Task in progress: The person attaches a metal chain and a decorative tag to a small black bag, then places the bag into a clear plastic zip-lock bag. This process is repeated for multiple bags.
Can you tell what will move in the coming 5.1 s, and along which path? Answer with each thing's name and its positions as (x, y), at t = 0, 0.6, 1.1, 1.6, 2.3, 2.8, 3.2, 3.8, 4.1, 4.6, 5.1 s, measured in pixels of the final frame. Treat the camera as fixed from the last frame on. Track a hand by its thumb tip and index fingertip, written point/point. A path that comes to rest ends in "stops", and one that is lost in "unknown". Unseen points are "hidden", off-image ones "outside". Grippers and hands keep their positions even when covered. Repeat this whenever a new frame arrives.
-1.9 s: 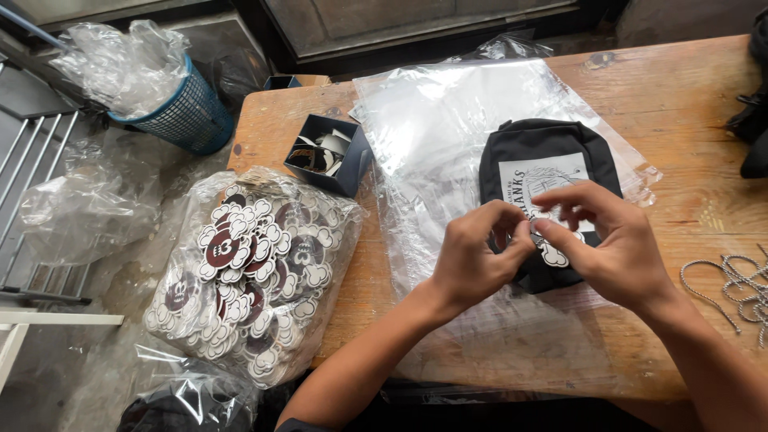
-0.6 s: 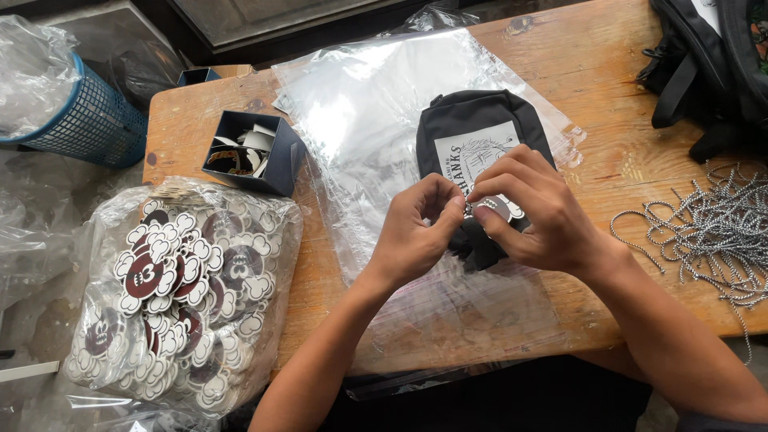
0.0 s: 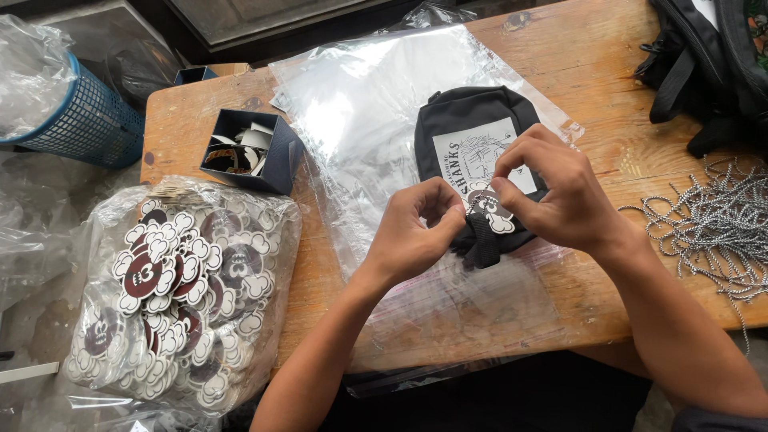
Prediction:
black pouch with white printed label: (479, 162) (479, 162) (479, 162) (479, 162) (479, 164) (528, 160) (594, 206) (576, 302) (586, 304) (587, 319) (627, 320)
skull and crossbones tag: (486, 206) (485, 216) (496, 191) (480, 195) (476, 206) (538, 208) (612, 265) (609, 345) (618, 347) (625, 365) (668, 379)
silver chain string: (466, 202) (464, 223) (463, 240) (481, 245) (472, 253) (549, 269) (638, 345) (662, 418) (672, 421) outside outside
clear plastic bag: (406, 178) (406, 178) (406, 178) (406, 178) (406, 178) (406, 178) (406, 178) (406, 178) (406, 178) (406, 178) (428, 177)
left hand: (463, 209)/(462, 216) (464, 206)/(462, 210) (488, 268)/(446, 235) (512, 312)/(476, 298) (471, 204)/(416, 185) (485, 233)/(473, 214) (454, 250)/(438, 189) (441, 283)/(427, 259) (430, 260)/(425, 262) (454, 297)/(431, 267) (439, 248)/(423, 251)
right hand: (492, 176)/(496, 182) (490, 234)/(484, 180) (515, 177)/(512, 137) (487, 176)/(484, 155) (499, 182)/(556, 153) (557, 213)/(562, 186) (642, 265)/(656, 216) (631, 341)/(641, 289) (643, 342)/(665, 290) (652, 363)/(667, 299) (697, 376)/(703, 317)

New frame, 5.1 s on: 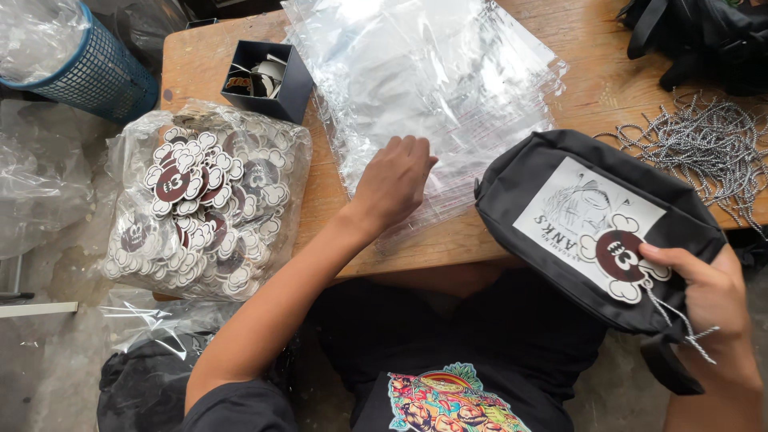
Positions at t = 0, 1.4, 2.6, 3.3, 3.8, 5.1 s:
black pouch with white printed label: (595, 226) (575, 195) (626, 180) (528, 173) (480, 143) (503, 79)
skull and crossbones tag: (622, 256) (595, 226) (659, 220) (537, 194) (492, 159) (486, 86)
silver chain string: (674, 319) (641, 286) (711, 281) (554, 253) (522, 211) hidden
clear plastic bag: (426, 96) (410, 104) (421, 93) (437, 92) (436, 93) (450, 97)
left hand: (434, 162)/(420, 166) (418, 176)/(424, 175) (401, 127)/(397, 125) (460, 144)/(463, 135) (458, 136)/(464, 131) (413, 191)/(419, 172)
right hand: (643, 246)/(653, 204) (620, 219)/(630, 198) (675, 215)/(634, 222) (560, 198)/(578, 186) (506, 157)/(513, 138) (507, 133)/(507, 121)

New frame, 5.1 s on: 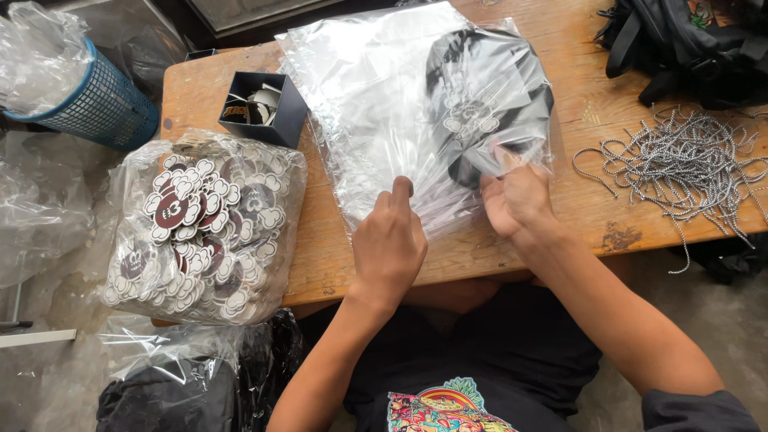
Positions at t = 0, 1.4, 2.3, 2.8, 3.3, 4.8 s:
black pouch with white printed label: (488, 102) (451, 107) stops
skull and crossbones tag: (470, 110) hidden hidden (431, 129) stops
clear plastic bag: (438, 120) (427, 128) (427, 128) (427, 128) (427, 121) (429, 142)
small black sticker: hidden (235, 104) (359, 102) (491, 220) (477, 138) (471, 124)
left hand: (404, 214)/(409, 195) (215, 111)/(219, 103) (333, 98)/(341, 121) (403, 215)/(413, 184) (436, 166)/(438, 149) (376, 250)/(401, 210)
right hand: (494, 154)/(494, 141) (254, 99)/(256, 97) (395, 105)/(387, 92) (522, 239)/(522, 230) (471, 165)/(465, 157) (547, 215)/(525, 183)

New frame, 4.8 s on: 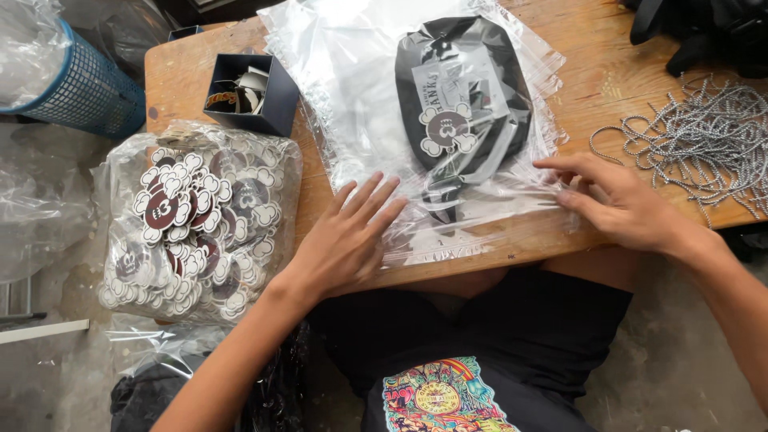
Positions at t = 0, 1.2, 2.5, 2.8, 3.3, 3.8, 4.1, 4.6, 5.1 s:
black pouch with white printed label: (462, 98) (462, 98) (452, 98) (454, 100) (459, 101) (458, 104) (444, 58) (321, 86) (276, 172)
clear plastic bag: (432, 120) (433, 129) (421, 96) (424, 97) (430, 96) (434, 101) (442, 60) (356, 101) (323, 142)
left hand: (377, 243)/(403, 200) (377, 241)/(409, 217) (361, 144)/(357, 161) (365, 150)/(355, 155) (354, 138)/(331, 118) (440, 190)/(447, 133) (436, 122)/(436, 114) (338, 161)/(339, 140) (387, 316)/(341, 250)
right hand: (562, 200)/(538, 165) (547, 207)/(509, 196) (513, 107)/(528, 133) (513, 107)/(533, 131) (517, 101)/(547, 115) (520, 88)/(554, 107) (608, 38)/(590, 46) (460, 232)/(403, 191) (347, 236)/(337, 206)

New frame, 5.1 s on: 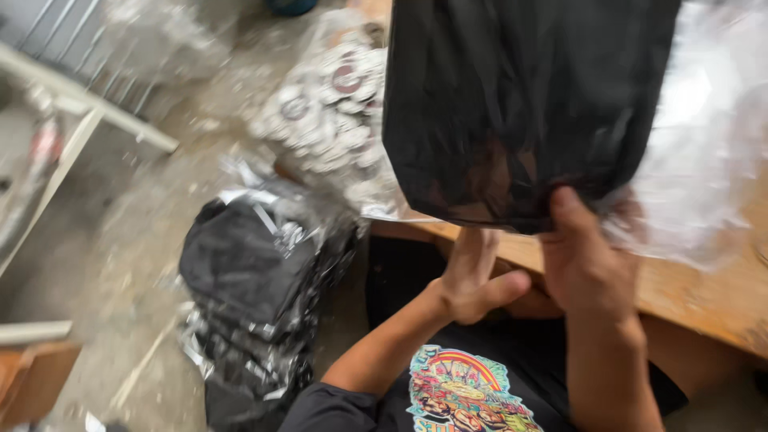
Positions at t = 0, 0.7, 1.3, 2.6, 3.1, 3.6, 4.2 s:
black pouch with white printed label: (522, 96) (211, 268) (220, 262) hidden hidden hidden hidden
clear plastic bag: (522, 102) (237, 247) (241, 243) hidden hidden hidden hidden
black pouch with white printed label: hidden hidden hidden hidden hidden outside (652, 90)
left hand: (543, 271)/(521, 196) (206, 285)/(165, 294) (227, 248)/(206, 220) (589, 219)/(588, 187) outside outside (635, 82)/(614, 72)
right hand: (565, 181)/(568, 152) (254, 260)/(280, 249) (235, 270)/(230, 221) (607, 214)/(626, 195) outside unknown

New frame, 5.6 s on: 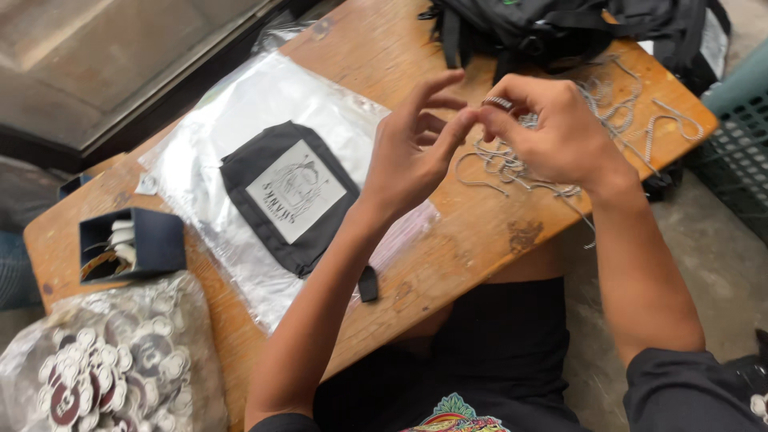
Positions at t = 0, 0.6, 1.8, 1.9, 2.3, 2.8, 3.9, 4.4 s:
silver chain string: (497, 104) (288, 199) (70, 345) (34, 385) (24, 413) outside (265, 146) (281, 161)
skull and crossbones tag: hidden hidden outside outside outside outside (224, 190) (220, 193)
left hand: (472, 115)/(463, 75) (223, 184)/(230, 191) (73, 397)/(52, 391) (45, 424)/(4, 425) outside outside (232, 187)/(230, 188) (232, 190)/(225, 192)
right hand: (477, 114)/(487, 126) (355, 216)/(368, 222) (73, 376)/(81, 353) (40, 413)/(42, 387) outside/(37, 393) outside (277, 154)/(265, 144) (276, 160)/(283, 159)

